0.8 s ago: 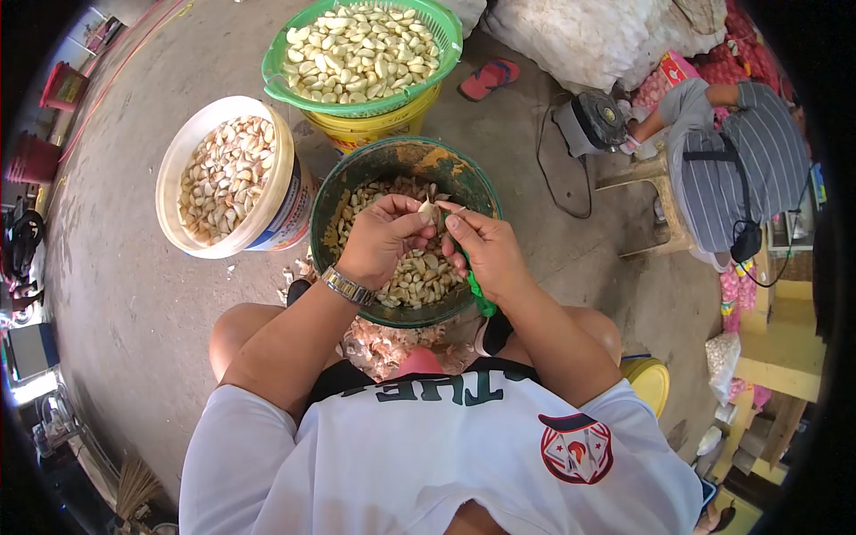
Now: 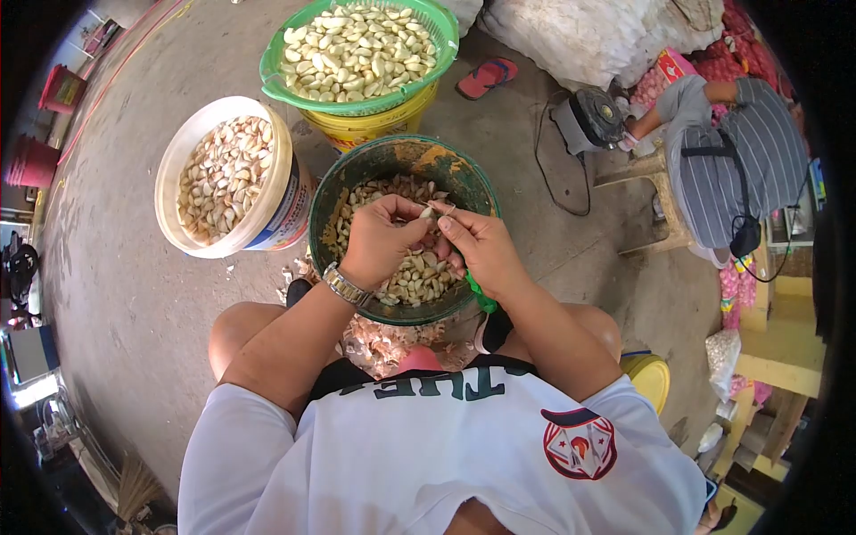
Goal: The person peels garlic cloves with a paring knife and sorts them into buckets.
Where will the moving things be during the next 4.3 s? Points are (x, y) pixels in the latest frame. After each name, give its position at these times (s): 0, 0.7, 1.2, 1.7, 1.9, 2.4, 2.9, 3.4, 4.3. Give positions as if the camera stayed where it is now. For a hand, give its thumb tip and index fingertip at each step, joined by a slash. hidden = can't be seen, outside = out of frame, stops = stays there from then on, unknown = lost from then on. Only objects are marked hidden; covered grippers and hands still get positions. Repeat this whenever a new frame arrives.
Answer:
left hand: (430, 221)/(423, 216) (434, 219)/(439, 217) (433, 216)/(435, 215) (423, 208)/(425, 207) (424, 215)/(426, 212) (413, 201)/(410, 208) (415, 206)/(410, 211) (423, 209)/(426, 202) (425, 216)/(424, 207)

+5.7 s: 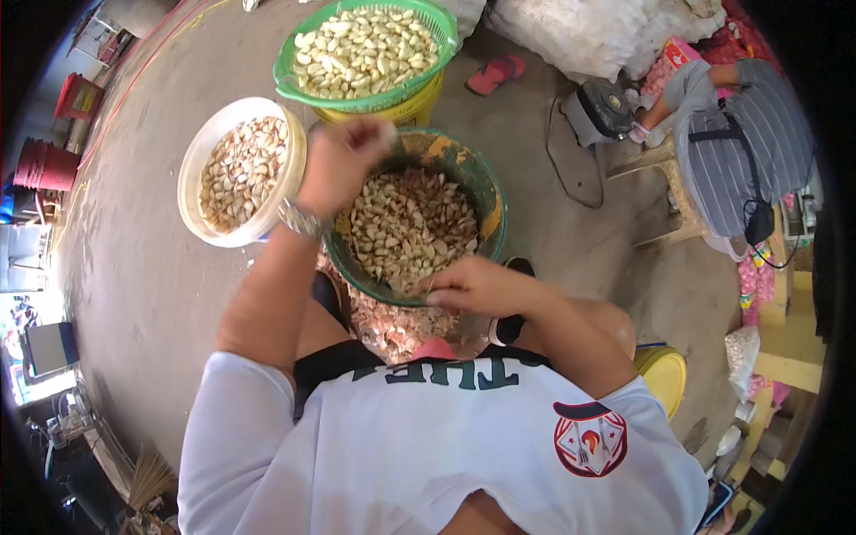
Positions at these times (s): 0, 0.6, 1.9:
green-handled paring knife: hidden (514, 306) (465, 235)
left hand: (391, 137)/(385, 131) (404, 225)/(413, 218) (412, 191)/(418, 197)
right hand: (433, 299)/(423, 291) (441, 341)/(455, 328) (443, 187)/(431, 183)

